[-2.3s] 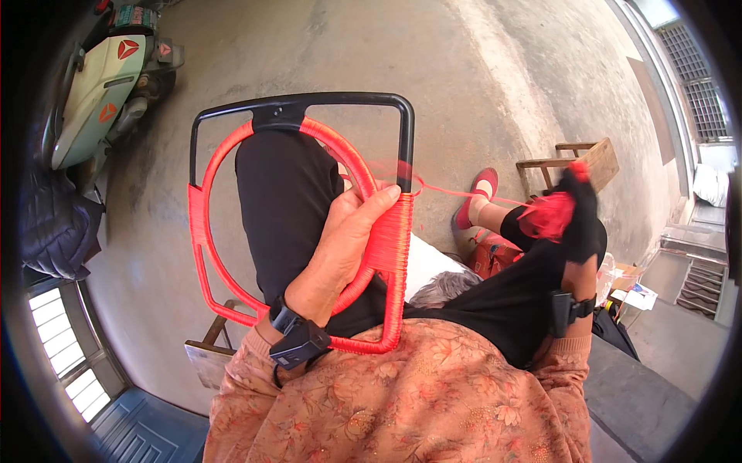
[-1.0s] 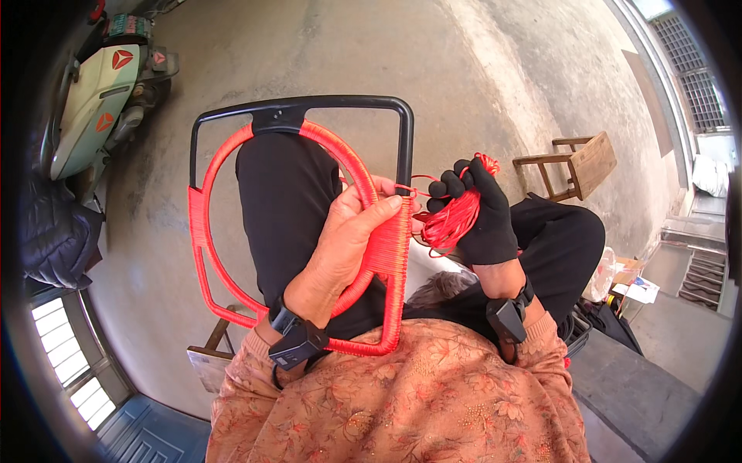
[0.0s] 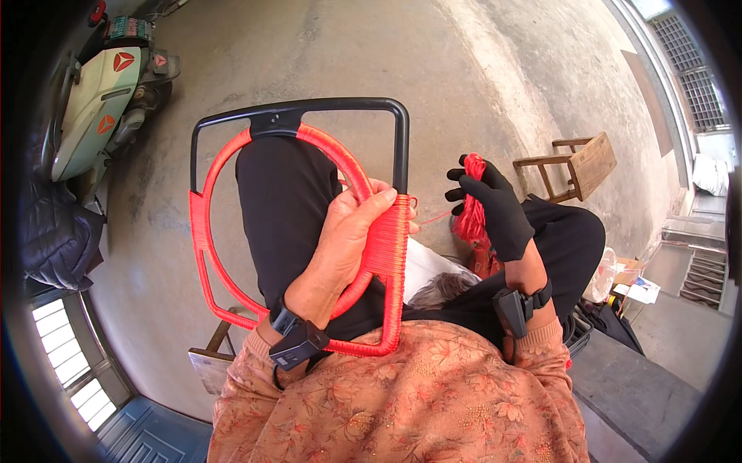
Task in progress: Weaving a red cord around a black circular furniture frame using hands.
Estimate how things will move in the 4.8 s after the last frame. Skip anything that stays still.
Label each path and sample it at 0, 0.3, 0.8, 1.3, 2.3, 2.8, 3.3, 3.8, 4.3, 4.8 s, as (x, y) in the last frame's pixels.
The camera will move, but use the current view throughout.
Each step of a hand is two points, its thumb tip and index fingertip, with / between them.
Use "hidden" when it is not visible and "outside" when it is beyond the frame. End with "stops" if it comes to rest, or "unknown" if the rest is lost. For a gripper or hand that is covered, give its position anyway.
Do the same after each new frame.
bundle of red cord: (471, 203) (464, 211) (458, 207) (456, 207) (455, 207) stops
right hand: (465, 174)/(459, 162) (454, 185)/(448, 173) (451, 190)/(449, 173) (447, 193)/(443, 176) (446, 194)/(441, 177) (445, 195)/(440, 181) stops

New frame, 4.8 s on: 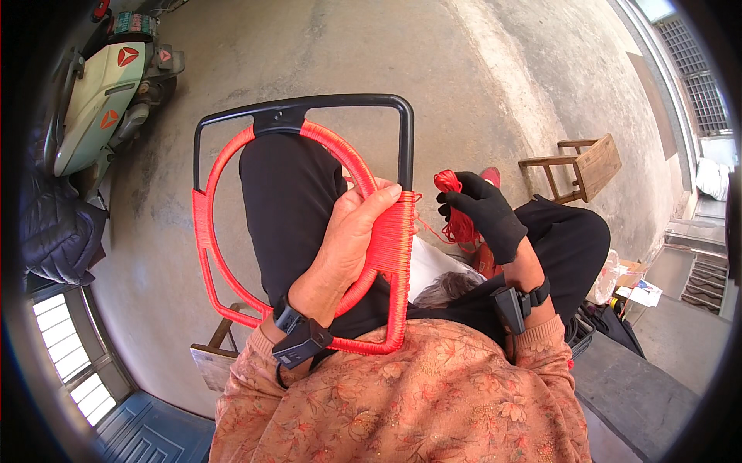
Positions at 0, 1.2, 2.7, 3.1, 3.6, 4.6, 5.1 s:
bundle of red cord: (456, 210) (436, 141) (450, 216) (481, 221) (472, 247) (431, 165) (504, 205)
left hand: (396, 184)/(401, 192) (388, 185)/(382, 161) (401, 189)/(399, 180) (403, 193)/(400, 191) (394, 182)/(396, 184) (389, 182)/(386, 166) (401, 187)/(405, 188)
right hand: (448, 197)/(443, 182) (419, 163)/(406, 148) (443, 195)/(433, 201) (470, 200)/(474, 226) (480, 217)/(452, 218) (451, 167)/(441, 148) (494, 200)/(492, 190)

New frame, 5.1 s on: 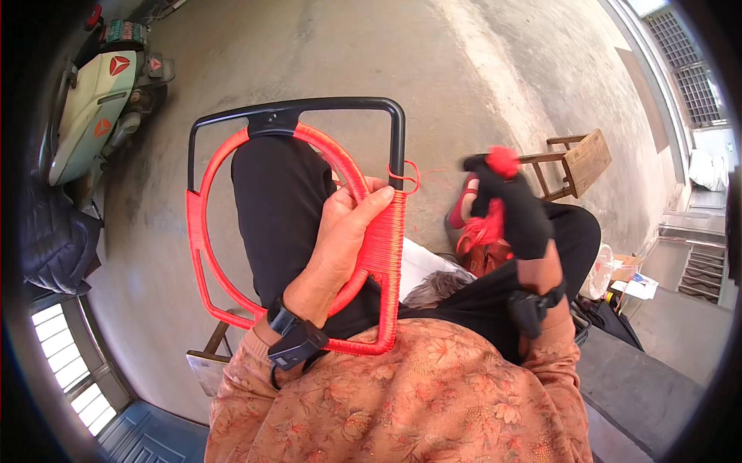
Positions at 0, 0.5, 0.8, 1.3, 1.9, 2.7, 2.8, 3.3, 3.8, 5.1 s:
bundle of red cord: (492, 203) (461, 212) (460, 194) (483, 147) (372, 140) hidden hidden hidden hidden hidden
left hand: (386, 187)/(391, 188) (386, 189)/(388, 179) (387, 190)/(390, 191) (389, 185)/(388, 180) (393, 192)/(397, 184) (375, 176)/(379, 174) (367, 170)/(378, 171) (346, 160)/(397, 180) (335, 160)/(397, 182) (324, 163)/(383, 171)
right hand: (481, 198)/(479, 188) (475, 173)/(453, 181) (462, 155)/(452, 172) (479, 134)/(487, 114) (422, 164)/(426, 144) (408, 182)/(407, 167) (415, 168)/(416, 149) (406, 180)/(408, 160) (404, 182)/(409, 166) (392, 179)/(393, 169)

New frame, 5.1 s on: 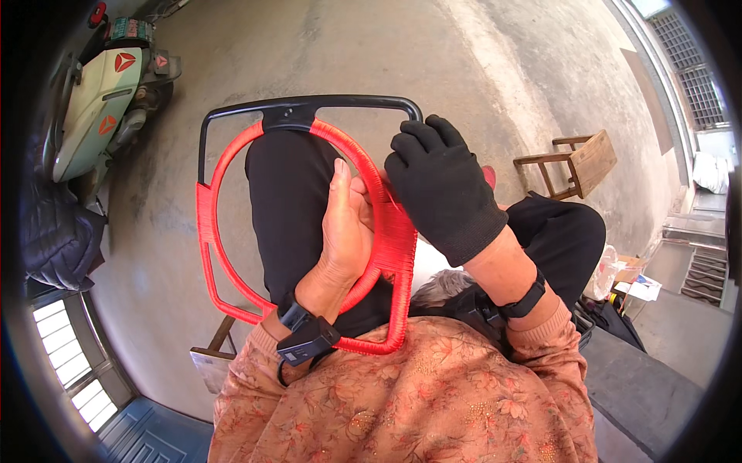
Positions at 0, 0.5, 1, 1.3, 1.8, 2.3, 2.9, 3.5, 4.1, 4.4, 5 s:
bundle of red cord: hidden hidden hidden hidden (415, 178) (415, 170) (426, 178) (427, 177) (456, 167) (592, 180) (476, 223)
left hand: (335, 160)/(393, 169) (334, 157)/(390, 162) (355, 168)/(403, 172) (373, 176)/(399, 162) (369, 177)/(380, 176) (367, 184)/(380, 175) (401, 192)/(410, 187) (395, 189)/(405, 187) (358, 172)/(395, 178) (361, 170)/(393, 177) (404, 183)/(403, 178)
right hand: (402, 177)/(404, 167) (412, 161)/(412, 154) (382, 196)/(380, 168) (378, 187)/(380, 182) (427, 176)/(429, 148) (436, 187)/(427, 173) (453, 158)/(443, 154) (454, 164)/(454, 161) (460, 175)/(453, 150) (594, 185)/(585, 160) (450, 207)/(444, 207)

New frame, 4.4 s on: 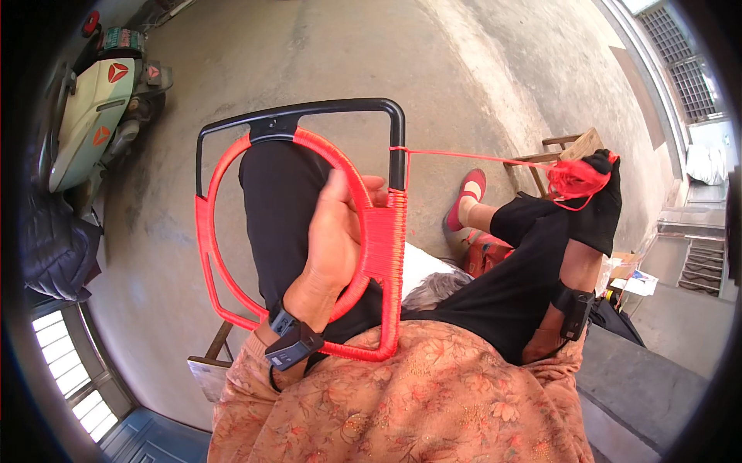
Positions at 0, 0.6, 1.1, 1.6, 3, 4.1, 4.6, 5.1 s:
black metal frame with ring, partly wrapped in red: (298, 223) (293, 223) (299, 222) (297, 228) (459, 114) (410, 182) (422, 169) (413, 174)
bundle of red cord: (579, 177) (463, 225) (454, 203) (429, 231) (523, 234) (521, 248) (491, 243) (474, 274)
left hand: (346, 177)/(378, 182) (389, 188)/(389, 183) (393, 189)/(394, 192) (393, 206)/(394, 209) (508, 343)/(548, 231) (420, 223)/(397, 181) (431, 237)/(415, 192) (426, 202)/(407, 175)
right hand: (581, 182)/(572, 158) (436, 211)/(431, 211) (428, 173)/(430, 190) (413, 205)/(414, 220) (548, 194)/(532, 180) (515, 239)/(504, 225) (477, 242)/(472, 222) (455, 273)/(445, 252)

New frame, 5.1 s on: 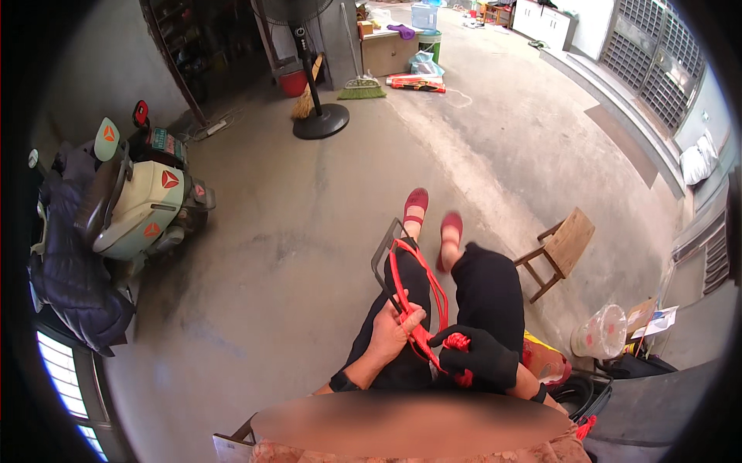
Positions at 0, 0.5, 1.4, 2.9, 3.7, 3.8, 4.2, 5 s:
bundle of red cord: (459, 357) (482, 348) (518, 274) (331, 323) (355, 255) (361, 257) (465, 282) (424, 319)
left hand: (421, 311)/(407, 294) (425, 316)/(422, 300) (368, 280)/(394, 290) (334, 308)/(329, 293) (364, 277)/(362, 256) (364, 277)/(365, 256) (393, 283)/(395, 280) (349, 375)/(356, 377)
right hand: (442, 358)/(434, 344) (486, 316)/(469, 318) (529, 241)/(512, 242) (459, 368)/(449, 370) (468, 264)/(467, 247) (454, 267)/(453, 251) (475, 288)/(464, 271) (415, 329)/(424, 304)

